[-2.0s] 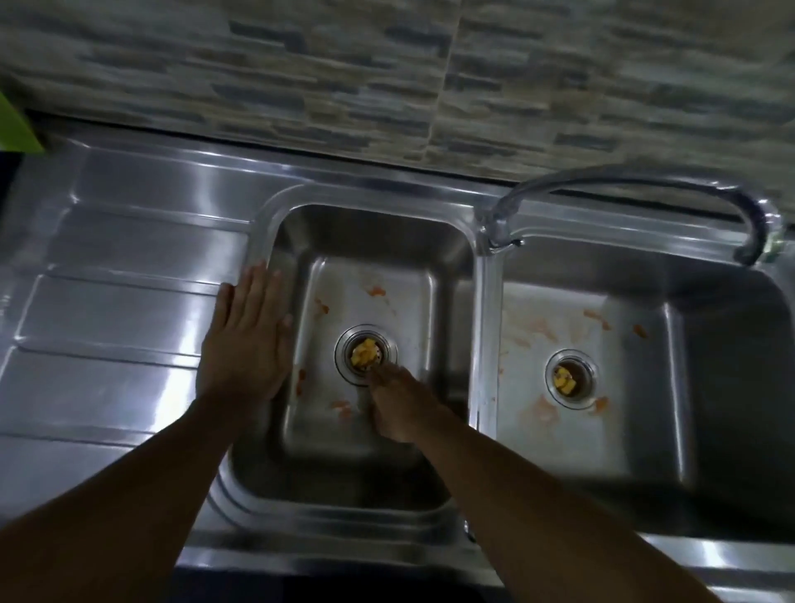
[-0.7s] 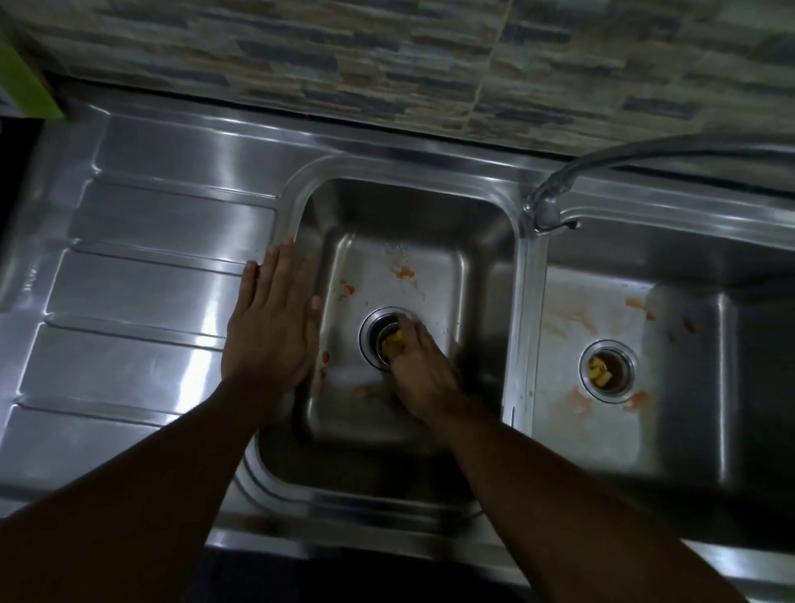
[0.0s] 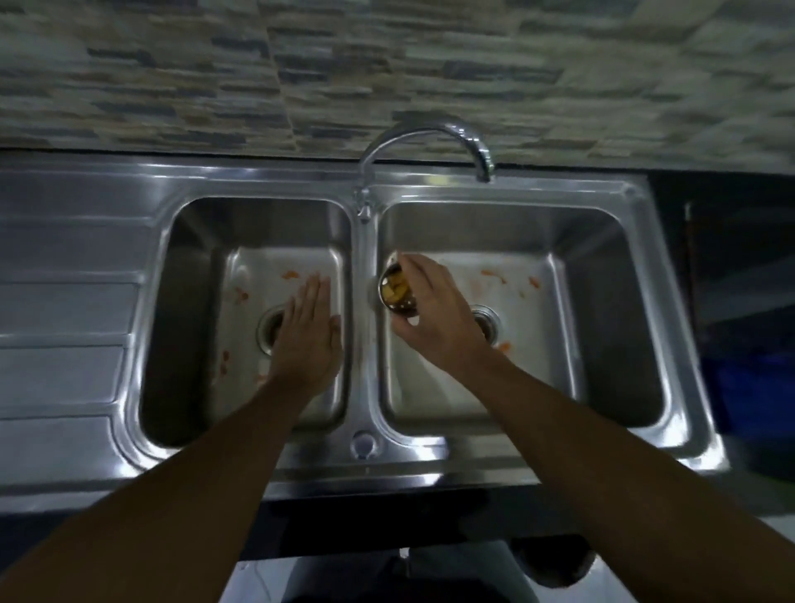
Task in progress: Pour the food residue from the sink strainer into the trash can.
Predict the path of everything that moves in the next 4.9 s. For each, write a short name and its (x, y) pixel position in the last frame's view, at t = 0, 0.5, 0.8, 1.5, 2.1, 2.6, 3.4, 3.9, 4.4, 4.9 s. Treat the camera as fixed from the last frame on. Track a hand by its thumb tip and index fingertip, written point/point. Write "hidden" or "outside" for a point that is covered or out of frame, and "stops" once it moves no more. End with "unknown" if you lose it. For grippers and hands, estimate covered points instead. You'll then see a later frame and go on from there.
round metal sink strainer: (399, 288) (459, 344) (436, 363) stops
round metal sink strainer: (484, 327) (484, 327) (484, 327) (484, 327) (484, 327) (474, 328) (500, 351) (509, 357) (512, 355) (518, 358)
left hand: (333, 316)/(322, 282) (394, 290)/(383, 259) (393, 289)/(383, 258) (397, 290)/(386, 256) (397, 291)/(389, 257) (397, 289)/(388, 257) (397, 290)/(390, 257) (398, 289)/(387, 257) (397, 291)/(383, 261) (453, 329)/(432, 286)
right hand: (395, 316)/(405, 256) (456, 364)/(460, 317) (443, 382)/(435, 334) (457, 333)/(455, 316) (467, 357)/(468, 347) (478, 342)/(474, 329) (491, 362)/(508, 319) (509, 371)/(518, 333) (515, 354)/(529, 325) (580, 373)/(583, 341)

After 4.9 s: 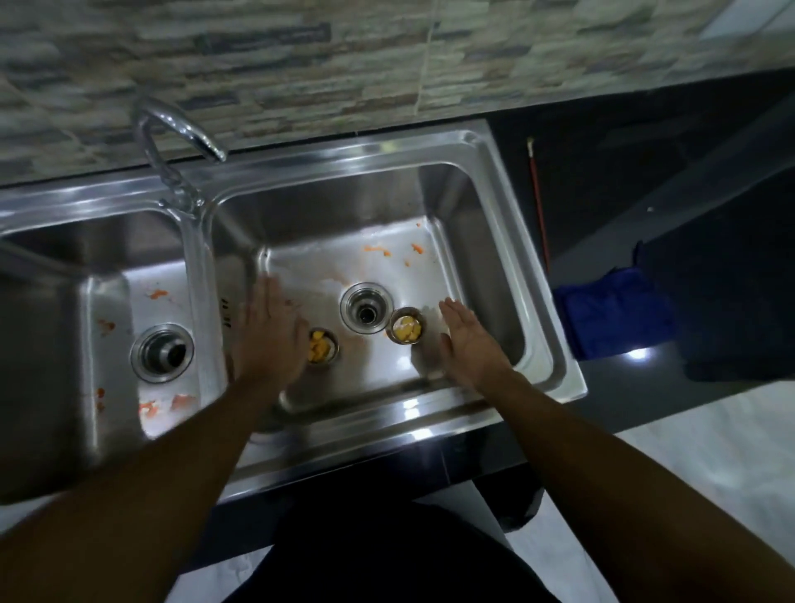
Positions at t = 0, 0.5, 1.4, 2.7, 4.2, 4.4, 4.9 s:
round metal sink strainer: (320, 347) (320, 347) (320, 347) (319, 346) (557, 428) (624, 491) (588, 504)
thin red paintbrush: (539, 205) (539, 205) (517, 188) (415, 378) (691, 527) (764, 597) outside
left hand: (301, 316)/(270, 277) (408, 375)/(397, 351) (397, 369)/(384, 346) (327, 372)/(295, 325) (569, 484)/(567, 416) (635, 553)/(645, 476) (601, 544)/(607, 487)
right hand: (440, 331)/(444, 299) (539, 229)/(530, 220) (520, 210)/(522, 194) (409, 386)/(405, 361) (693, 501)/(704, 480) (771, 568)/(775, 549) outside

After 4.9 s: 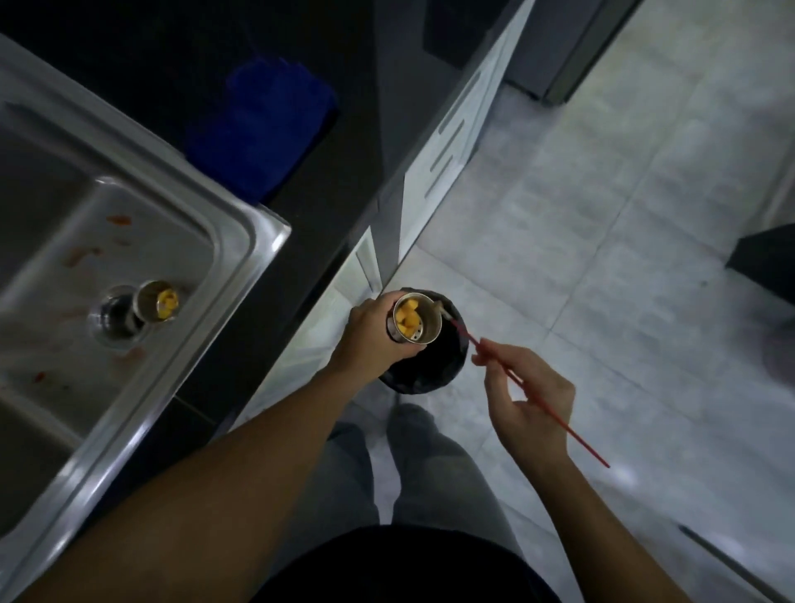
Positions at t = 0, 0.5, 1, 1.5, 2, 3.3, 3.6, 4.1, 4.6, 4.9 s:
round metal sink strainer: (415, 318) (420, 325) (406, 320) (408, 318) (404, 320) (409, 337) (404, 338) (403, 343) (409, 343) (413, 331)
thin red paintbrush: (524, 387) (470, 373) (459, 353) (450, 354) (457, 350) (453, 357) (457, 356) (462, 357) (470, 362) (506, 370)
left hand: (428, 345)/(409, 292) (426, 347)/(412, 302) (414, 336)/(401, 297) (414, 335)/(404, 296) (407, 337)/(402, 299) (410, 350)/(409, 320) (405, 351)/(404, 320) (407, 356)/(405, 321) (411, 357)/(408, 324) (419, 351)/(408, 311)
right hand: (498, 354)/(487, 342) (446, 351)/(439, 332) (445, 340)/(440, 326) (438, 342)/(433, 328) (441, 336)/(432, 326) (433, 347)/(427, 336) (442, 346)/(435, 338) (444, 350)/(437, 340) (453, 353)/(445, 346) (490, 349)/(469, 344)

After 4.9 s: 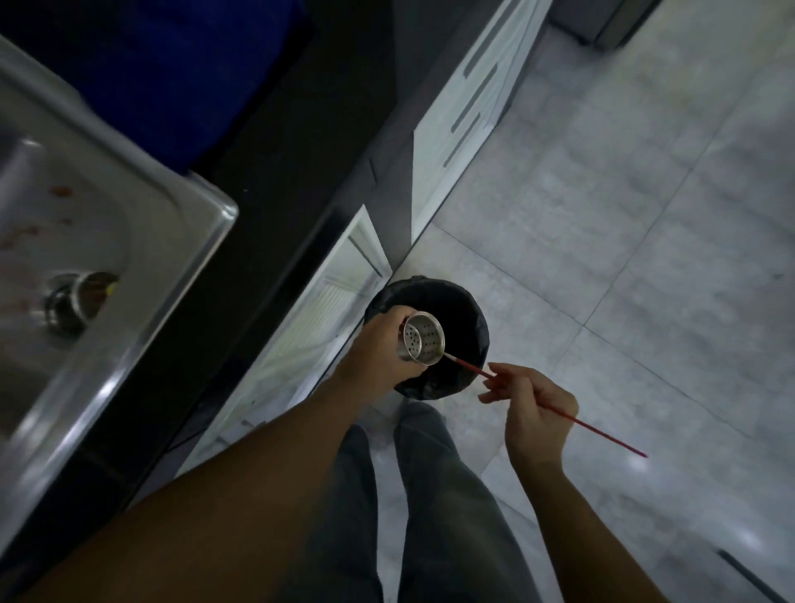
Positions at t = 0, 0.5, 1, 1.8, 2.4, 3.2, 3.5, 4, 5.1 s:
round metal sink strainer: (421, 338) (321, 354) outside (68, 384) (63, 388) (63, 388) (63, 388) (63, 388) hidden
round metal sink strainer: (94, 296) (94, 296) (94, 296) (94, 296) (94, 296) (40, 314) outside (323, 285) (410, 336)
thin red paintbrush: (542, 403) (562, 416) (53, 401) (46, 337) (40, 326) (33, 324) (67, 306) (531, 371) (458, 385)
left hand: (428, 367)/(415, 315) (343, 409)/(290, 313) outside (61, 410)/(8, 382) (95, 347)/(17, 307) (73, 329)/(13, 287) (32, 319)/outside (350, 346)/(305, 232) (408, 361)/(410, 317)
right hand: (521, 372)/(493, 365) (521, 366)/(450, 364) outside outside/(25, 310) (14, 314)/(16, 301) outside/(2, 286) (31, 273)/outside (502, 321)/(499, 275) (443, 366)/(434, 353)

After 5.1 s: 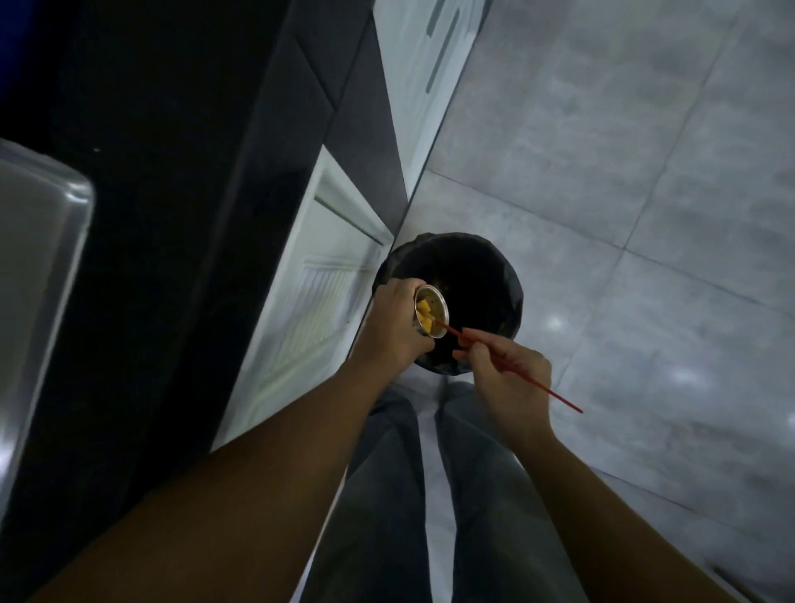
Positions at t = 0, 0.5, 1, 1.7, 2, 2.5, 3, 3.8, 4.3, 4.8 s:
round metal sink strainer: (430, 311) (427, 308) (427, 305) (438, 316) (429, 318) (438, 327) (433, 326) (433, 335) (439, 348) (205, 516)
thin red paintbrush: (503, 362) (489, 352) (517, 354) (509, 361) (511, 363) (513, 363) (508, 374) (502, 368) (555, 384) (743, 581)
left hand: (434, 341)/(425, 288) (429, 336)/(423, 286) (429, 332)/(422, 281) (440, 341)/(436, 293) (431, 342)/(427, 294) (432, 349)/(437, 300) (430, 348)/(432, 297) (443, 362)/(431, 329) (449, 384)/(427, 322) outside/(201, 411)
right hand: (479, 342)/(465, 328) (462, 332)/(449, 322) (490, 336)/(479, 326) (480, 344)/(467, 332) (488, 350)/(478, 337) (490, 349)/(475, 340) (481, 357)/(466, 348) (480, 358)/(467, 347) (538, 367)/(520, 347) (666, 487)/(547, 420)

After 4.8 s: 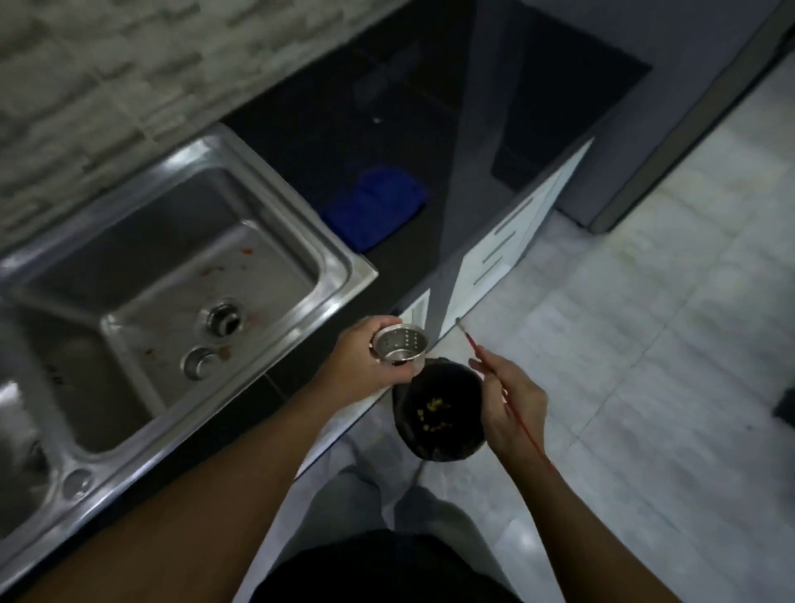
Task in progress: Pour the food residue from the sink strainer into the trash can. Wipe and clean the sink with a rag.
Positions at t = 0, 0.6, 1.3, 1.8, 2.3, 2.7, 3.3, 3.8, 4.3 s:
round metal sink strainer: (399, 344) (213, 302) (245, 321) (260, 323) stops
thin red paintbrush: (502, 392) (306, 304) (272, 288) (285, 295) (280, 295) (274, 277) (303, 172) (289, 166) (289, 166)
left hand: (420, 371)/(401, 327) (235, 315)/(206, 285) (260, 339)/(236, 307) (275, 339)/(253, 312) (240, 313)/(233, 302) (251, 338)/(252, 333) (281, 319)/(278, 304) (281, 320)/(281, 308) (279, 307)/(268, 293)
right hand: (493, 370)/(475, 345) (286, 291)/(274, 270) (269, 280)/(257, 262) (279, 288)/(269, 271) (271, 285)/(262, 274) (264, 268)/(244, 252) (309, 175)/(285, 158) (309, 177)/(277, 156) (359, 230)/(351, 186)

